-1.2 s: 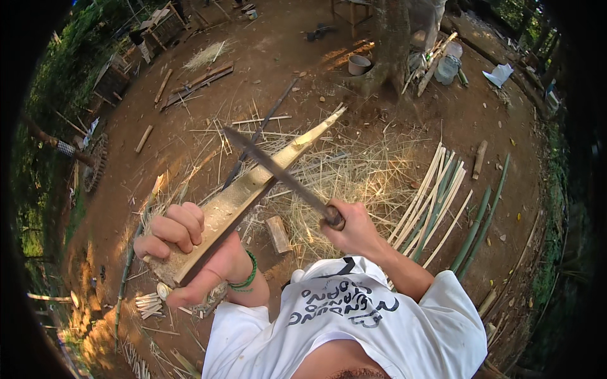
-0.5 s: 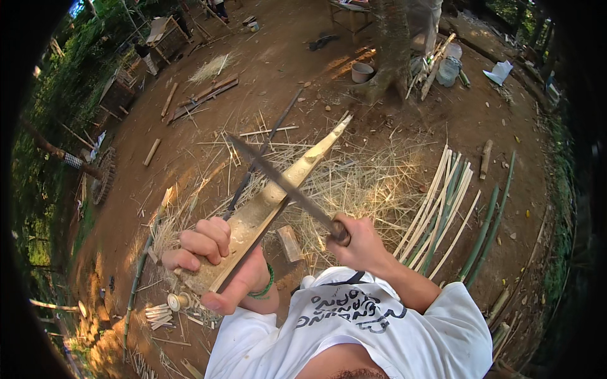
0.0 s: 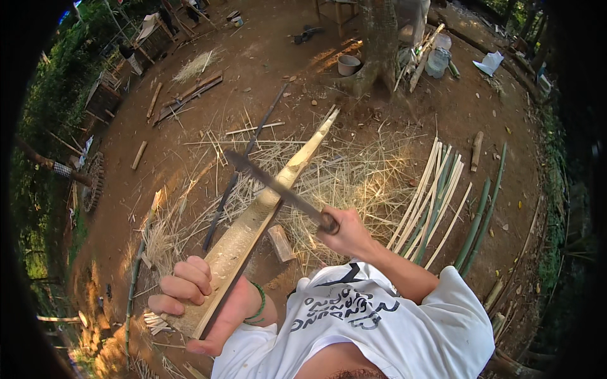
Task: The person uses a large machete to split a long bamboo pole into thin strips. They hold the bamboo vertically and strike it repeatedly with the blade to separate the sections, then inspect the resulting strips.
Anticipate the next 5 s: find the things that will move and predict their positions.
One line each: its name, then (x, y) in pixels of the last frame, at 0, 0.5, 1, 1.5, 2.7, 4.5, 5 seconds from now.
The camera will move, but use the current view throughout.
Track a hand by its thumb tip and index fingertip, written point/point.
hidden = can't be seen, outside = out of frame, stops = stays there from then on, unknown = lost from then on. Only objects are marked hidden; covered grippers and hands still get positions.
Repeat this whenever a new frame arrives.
left hand: (193, 357)/(181, 301) (173, 342)/(171, 293) (175, 338)/(178, 294) (164, 336)/(177, 290) (205, 338)/(188, 293) (214, 361)/(202, 346) (212, 358)/(199, 343)
right hand: (324, 229)/(330, 223) (323, 212)/(328, 208) (339, 195)/(342, 192) (348, 171)/(349, 169) (332, 166)/(333, 170) (374, 234)/(374, 236) (337, 243)/(342, 241)

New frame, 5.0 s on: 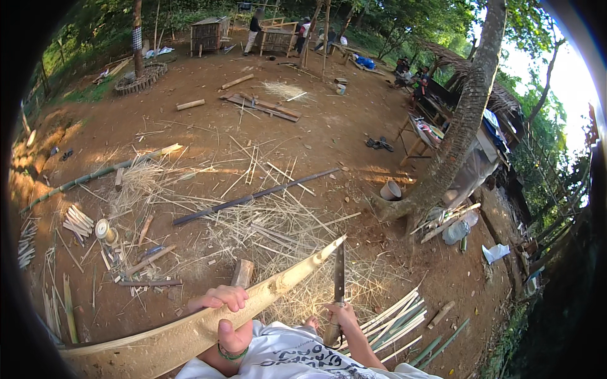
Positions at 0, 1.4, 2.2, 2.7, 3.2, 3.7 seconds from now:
left hand: (225, 326)/(214, 302) (220, 324)/(205, 305) (203, 315)/(193, 291) (237, 313)/(217, 285) (270, 322)/(251, 292) (384, 323)/(389, 310)
right hand: (327, 306)/(330, 307) (293, 310)/(300, 305) (295, 308)/(300, 303) (311, 300)/(315, 297) (334, 285)/(335, 285) (357, 293)/(359, 289)

